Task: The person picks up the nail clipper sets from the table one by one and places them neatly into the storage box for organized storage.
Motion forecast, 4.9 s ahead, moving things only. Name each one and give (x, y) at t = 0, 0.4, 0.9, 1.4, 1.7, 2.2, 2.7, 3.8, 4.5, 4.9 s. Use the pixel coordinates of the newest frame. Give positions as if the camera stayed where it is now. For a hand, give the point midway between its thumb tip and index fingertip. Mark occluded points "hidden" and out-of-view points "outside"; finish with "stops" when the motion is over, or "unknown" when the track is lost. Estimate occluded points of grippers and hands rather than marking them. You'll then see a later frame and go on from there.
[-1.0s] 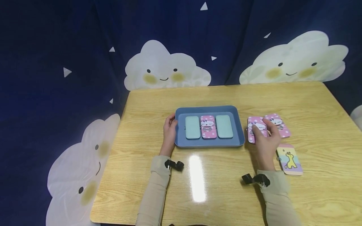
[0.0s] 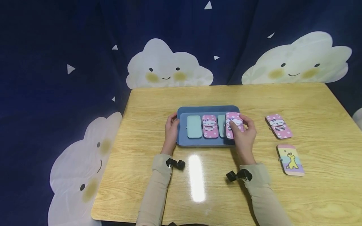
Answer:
pink zebra nail clipper case: (235, 126) (225, 124) (216, 123) (209, 124) (207, 124) (201, 125) (194, 125) stops
right hand: (236, 119) (227, 116) (218, 117) (212, 119) (210, 120) (203, 121) (197, 121) stops

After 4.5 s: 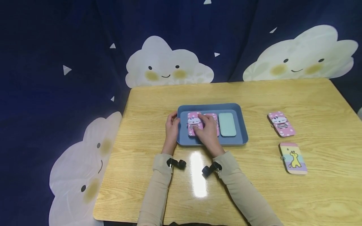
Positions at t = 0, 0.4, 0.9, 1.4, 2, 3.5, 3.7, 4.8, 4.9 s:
left hand: (180, 115) (180, 115) (185, 119) (188, 122) (188, 121) (184, 118) (183, 117) (179, 116) (179, 116)
right hand: (198, 120) (198, 120) (198, 121) (198, 122) (198, 121) (202, 118) (207, 118) (239, 117) (243, 118)

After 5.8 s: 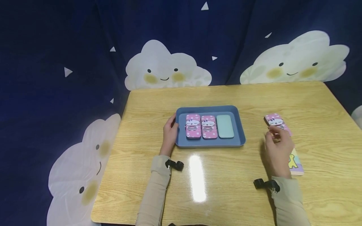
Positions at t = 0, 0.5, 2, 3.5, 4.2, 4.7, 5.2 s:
pastel giraffe nail clipper case: (291, 159) (291, 159) (288, 159) (278, 154) (268, 141) (258, 136) (247, 130)
right hand: (271, 130) (291, 143) (292, 150) (285, 144) (274, 132) (264, 127) (253, 123)

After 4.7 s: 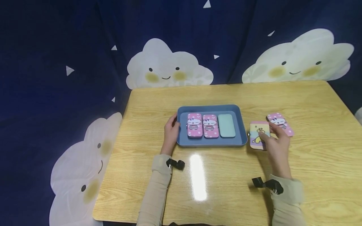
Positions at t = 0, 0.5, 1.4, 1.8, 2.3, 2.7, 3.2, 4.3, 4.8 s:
pastel giraffe nail clipper case: (260, 136) (249, 130) (234, 126) (231, 125) (228, 125) (223, 124) (218, 124) (211, 123) (211, 124)
right hand: (266, 127) (255, 122) (239, 118) (236, 117) (233, 117) (227, 116) (222, 117) (216, 116) (216, 116)

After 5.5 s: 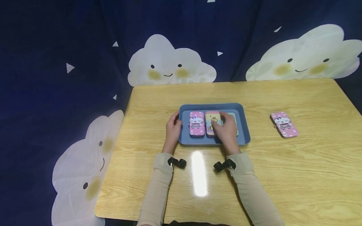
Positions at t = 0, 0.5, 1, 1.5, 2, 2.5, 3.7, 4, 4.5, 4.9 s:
right hand: (218, 117) (218, 117) (218, 117) (220, 116) (228, 117) (239, 118) (272, 119) (282, 120) (287, 122) (287, 122)

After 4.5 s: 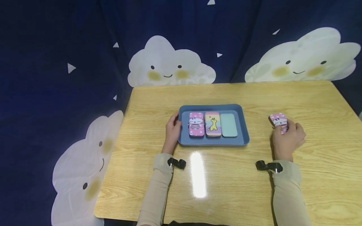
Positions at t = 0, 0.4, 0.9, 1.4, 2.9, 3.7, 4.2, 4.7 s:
pink zebra nail clipper case: (282, 125) (281, 124) (281, 124) (281, 124) (274, 125) (264, 125) (259, 122) (251, 121)
right hand: (285, 123) (285, 123) (285, 123) (284, 124) (279, 122) (269, 121) (264, 119) (255, 117)

